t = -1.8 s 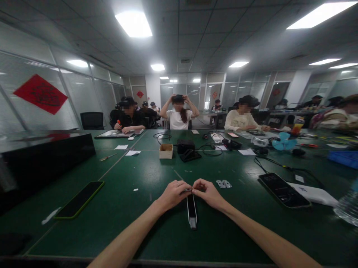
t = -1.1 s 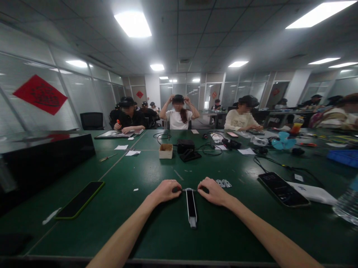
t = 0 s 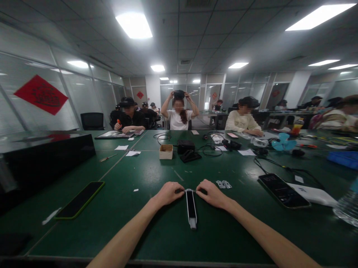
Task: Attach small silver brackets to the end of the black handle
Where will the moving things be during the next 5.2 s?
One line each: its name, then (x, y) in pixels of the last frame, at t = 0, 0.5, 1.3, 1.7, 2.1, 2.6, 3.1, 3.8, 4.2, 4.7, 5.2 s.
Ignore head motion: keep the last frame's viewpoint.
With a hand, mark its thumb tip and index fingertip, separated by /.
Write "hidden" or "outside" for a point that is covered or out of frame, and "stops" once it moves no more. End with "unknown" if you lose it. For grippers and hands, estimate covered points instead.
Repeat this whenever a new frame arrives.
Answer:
right hand: (197, 192)/(197, 193) (206, 181)/(205, 182) (209, 187)/(210, 188) (205, 184)/(205, 185) (199, 191)/(196, 190) (197, 192)/(195, 192) (196, 192)/(195, 190) (199, 190)/(197, 186) (210, 185)/(205, 185) (207, 185)/(206, 187) (198, 189)/(197, 190)

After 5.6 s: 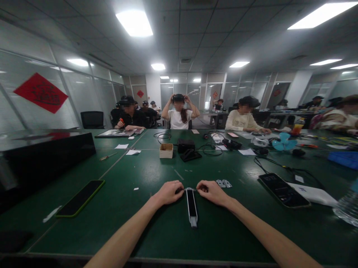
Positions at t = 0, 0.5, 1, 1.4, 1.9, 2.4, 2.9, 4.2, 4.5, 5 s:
right hand: (199, 190)/(197, 190) (198, 191)/(197, 191) (196, 191)/(196, 191) (197, 191)/(196, 190) (196, 192)/(196, 191) (206, 182)/(202, 179) (206, 186)/(207, 186) (198, 192)/(198, 191) (197, 192)/(196, 190) (196, 191)/(196, 190)

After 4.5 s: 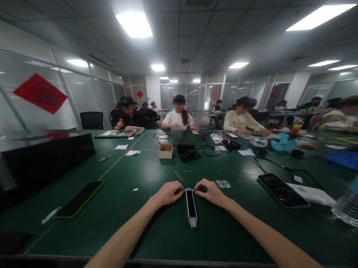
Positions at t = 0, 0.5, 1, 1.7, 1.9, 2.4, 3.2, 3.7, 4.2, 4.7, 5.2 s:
small silver bracket: (220, 183) (220, 183) (220, 185) (217, 178) (204, 177) (189, 183) (178, 187) (179, 190) (181, 192) stops
left hand: (182, 192)/(183, 192) (183, 192)/(183, 193) (184, 193)/(183, 192) (183, 191)/(183, 190) (184, 188)/(184, 186) (188, 186)/(188, 188) (176, 185)/(176, 188) (177, 188)/(176, 191) (180, 189)/(178, 194) (180, 190)/(176, 191) (179, 186)/(178, 188)
right hand: (196, 192)/(196, 191) (196, 192)/(195, 190) (217, 178)/(218, 177) (220, 176)/(221, 179) (208, 176)/(207, 177) (193, 188)/(192, 188) (199, 192)/(198, 193) (198, 192)/(197, 192) (198, 192)/(197, 193) (206, 183)/(205, 182) (230, 185)/(230, 186)

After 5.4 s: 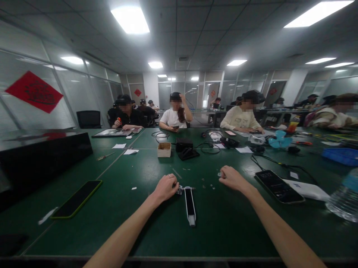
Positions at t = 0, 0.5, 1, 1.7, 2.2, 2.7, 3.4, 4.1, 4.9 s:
small silver bracket: (220, 174) (201, 186) (198, 188) (197, 189) stops
left hand: (178, 183)/(175, 188) (176, 184)/(174, 188) (180, 188)/(178, 190) (180, 191)/(182, 190) (181, 191)/(182, 189) (179, 186)/(182, 183) (189, 203)/(187, 203) (190, 207)/(188, 205) (178, 192)/(178, 190)
right hand: (222, 179)/(222, 179) (199, 189)/(197, 185) (195, 190)/(195, 188) (196, 190)/(193, 189) (198, 185)/(196, 185) (205, 180)/(202, 181) (190, 193)/(186, 188) (191, 195)/(187, 191) (196, 189)/(195, 188)

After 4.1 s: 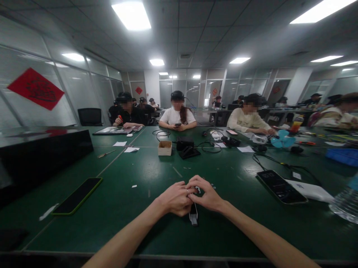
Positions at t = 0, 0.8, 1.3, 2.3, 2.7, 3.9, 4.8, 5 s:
left hand: (190, 206)/(189, 204) (178, 190)/(179, 189) stops
right hand: (191, 194)/(187, 190) (197, 188)/(195, 187) stops

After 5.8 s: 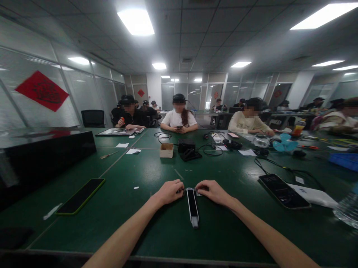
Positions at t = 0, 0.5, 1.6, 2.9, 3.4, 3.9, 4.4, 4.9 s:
left hand: (181, 192)/(183, 191) (181, 192)/(183, 191) (182, 192)/(183, 190) (188, 192)/(189, 191) (189, 191)/(190, 190) (182, 186)/(184, 187) (182, 188)/(183, 190) (184, 190)/(184, 190)
right hand: (198, 191)/(196, 190) (199, 190)/(197, 190) (213, 178)/(209, 175) (194, 192)/(192, 193) (194, 190)/(193, 191) (197, 187)/(196, 188) (198, 191)/(198, 191) (198, 190)/(198, 192)

